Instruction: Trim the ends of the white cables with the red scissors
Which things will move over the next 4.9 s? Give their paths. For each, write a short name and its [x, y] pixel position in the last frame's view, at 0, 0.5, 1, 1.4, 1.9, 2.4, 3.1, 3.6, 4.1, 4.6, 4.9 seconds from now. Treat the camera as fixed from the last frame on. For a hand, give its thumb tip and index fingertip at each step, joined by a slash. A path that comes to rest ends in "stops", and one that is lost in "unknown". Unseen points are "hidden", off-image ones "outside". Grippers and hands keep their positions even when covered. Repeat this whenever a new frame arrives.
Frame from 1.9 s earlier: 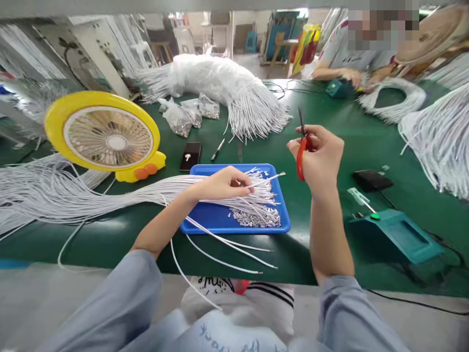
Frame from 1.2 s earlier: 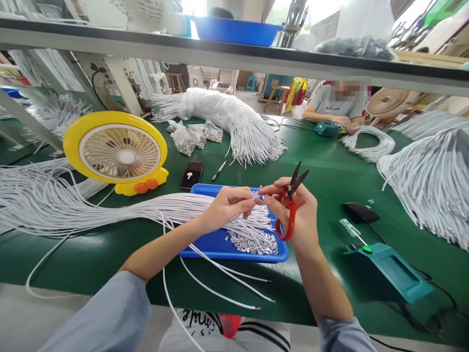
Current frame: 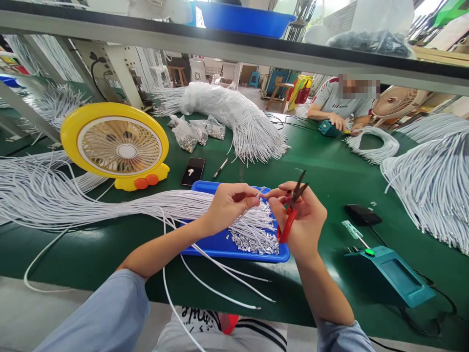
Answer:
red-handled scissors: [292, 208] [287, 204] [267, 207] [266, 208] [267, 211] [267, 210] [270, 210] [296, 204] [292, 216] [290, 211] [286, 214]
white cable: [258, 197] [256, 194] [248, 192] [249, 192] [249, 193] [250, 192] [252, 192] [260, 198] [261, 204] stops
left hand: [268, 198]/[263, 201] [264, 195]/[263, 200] [251, 190]/[253, 203] [253, 190]/[259, 198] [255, 194]/[257, 204] [254, 193]/[257, 202] [253, 193]/[256, 201] [264, 202]/[265, 206] [268, 208]/[262, 208] [267, 208]/[264, 211] [267, 206]/[258, 206]
right hand: [267, 198]/[276, 188] [264, 195]/[270, 181] [255, 203]/[254, 187] [254, 204]/[252, 188] [252, 206]/[250, 189] [253, 207]/[250, 189] [255, 204]/[252, 188] [268, 197]/[277, 185] [268, 207]/[274, 198] [269, 204]/[274, 191] [265, 206]/[271, 193]

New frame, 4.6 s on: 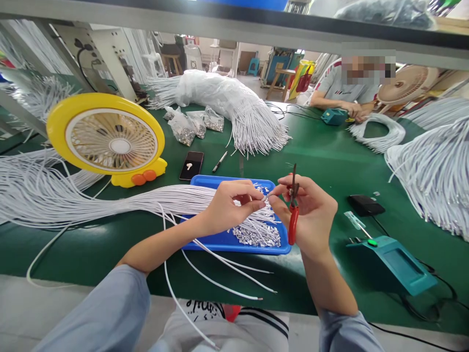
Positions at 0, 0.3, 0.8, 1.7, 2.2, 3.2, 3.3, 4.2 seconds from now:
red-handled scissors: [293, 205] [289, 209] [299, 201] [282, 177] [293, 174] [299, 173] [300, 174] [312, 171]
white cable: [262, 199] [262, 198] [262, 196] [251, 201] [215, 255] [222, 268] [222, 268] hidden
white cable: hidden hidden hidden hidden hidden hidden [237, 199] [263, 183]
left hand: [269, 203]/[265, 205] [268, 200]/[259, 200] [271, 198]/[264, 212] [253, 206]/[264, 205] [292, 351]/[274, 347] [230, 208]/[232, 208] [230, 205]/[231, 206] [263, 188]/[258, 192]
right hand: [271, 198]/[276, 184] [267, 201]/[273, 187] [268, 196]/[277, 179] [280, 179]/[276, 172] [286, 173]/[285, 165] [291, 172]/[291, 165] [291, 171]/[292, 164] [298, 164]/[303, 157]

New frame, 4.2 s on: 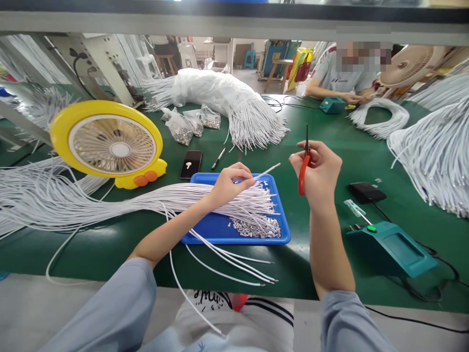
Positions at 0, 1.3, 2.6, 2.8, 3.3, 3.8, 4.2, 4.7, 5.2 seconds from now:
red-handled scissors: [305, 161] [281, 193] [284, 191] [287, 192] [282, 192] [279, 188] [265, 187] [261, 193] [261, 195]
white cable: [258, 177] [253, 186] [254, 191] [254, 189] [254, 187] [252, 182] [242, 170] [243, 179] [243, 180]
left hand: [258, 182]/[254, 185] [259, 189]/[256, 190] [260, 186]/[253, 203] [260, 187]/[255, 199] [260, 191]/[259, 191] [257, 185]/[254, 186] [246, 172]/[246, 182] [249, 180]/[253, 182] [249, 180]/[254, 180]
right hand: [291, 156]/[295, 148] [254, 191]/[266, 178] [255, 194]/[268, 176] [257, 191]/[270, 177] [254, 190]/[267, 176] [254, 185]/[266, 173] [253, 184]/[253, 169] [252, 189]/[249, 177] [253, 192]/[249, 179]

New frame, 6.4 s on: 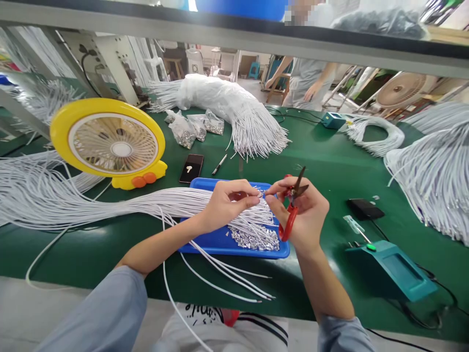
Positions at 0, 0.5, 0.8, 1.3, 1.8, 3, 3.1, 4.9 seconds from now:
red-handled scissors: [292, 205] [282, 201] [277, 208] [286, 199] [284, 198] [315, 221] [319, 219] hidden
white cable: [259, 197] [256, 195] [256, 195] [258, 196] [258, 194] [195, 262] [200, 262] hidden
left hand: [264, 201]/[261, 199] [264, 198]/[258, 199] [262, 194]/[252, 198] [269, 197]/[258, 209] [269, 200]/[257, 199] outside outside [261, 197]/[274, 186]
right hand: [264, 198]/[278, 184] [258, 196]/[270, 186] [260, 200]/[269, 192] [260, 194]/[274, 185] [260, 193]/[274, 184] [296, 209]/[307, 205] [296, 204]/[309, 199] unknown

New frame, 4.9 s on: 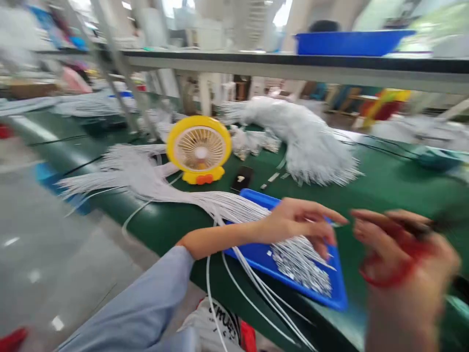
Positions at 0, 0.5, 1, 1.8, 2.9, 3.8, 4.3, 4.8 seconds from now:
red-handled scissors: hidden [377, 250] [374, 245] [364, 243] [358, 246] [327, 229] [324, 230] [325, 233]
white cable: [311, 235] [329, 229] [325, 221] [317, 215] [323, 226] [311, 204] [310, 207] [311, 209]
left hand: [337, 234]/[353, 227] [350, 245]/[327, 234] [331, 228]/[324, 231] [329, 218]/[320, 223] [328, 230]/[322, 231] [320, 206]/[316, 213] [318, 210]/[319, 217] [317, 213]/[317, 223]

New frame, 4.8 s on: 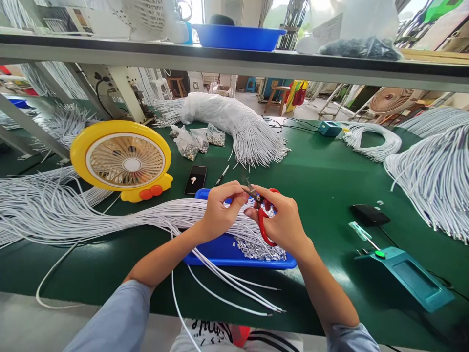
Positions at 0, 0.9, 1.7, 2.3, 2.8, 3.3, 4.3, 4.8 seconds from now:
red-handled scissors: [262, 207] [291, 212] [283, 207] [284, 209] [265, 211] [264, 212] [286, 212] [284, 212]
white cable: [244, 191] [260, 201] [255, 201] [249, 192] [245, 193] [247, 197] [258, 204] [256, 204]
left hand: [249, 193]/[252, 201] [263, 205]/[264, 206] [256, 201]/[256, 203] [251, 195]/[254, 199] [250, 194]/[252, 199] [253, 198]/[256, 206] [265, 206]/[264, 209] [262, 205]/[258, 208]
right hand: [245, 208]/[247, 187] [262, 204]/[273, 191] [258, 204]/[270, 194] [262, 202]/[265, 187] [253, 209]/[250, 195] [254, 210]/[249, 197] [260, 205]/[270, 196] [258, 208]/[270, 198]

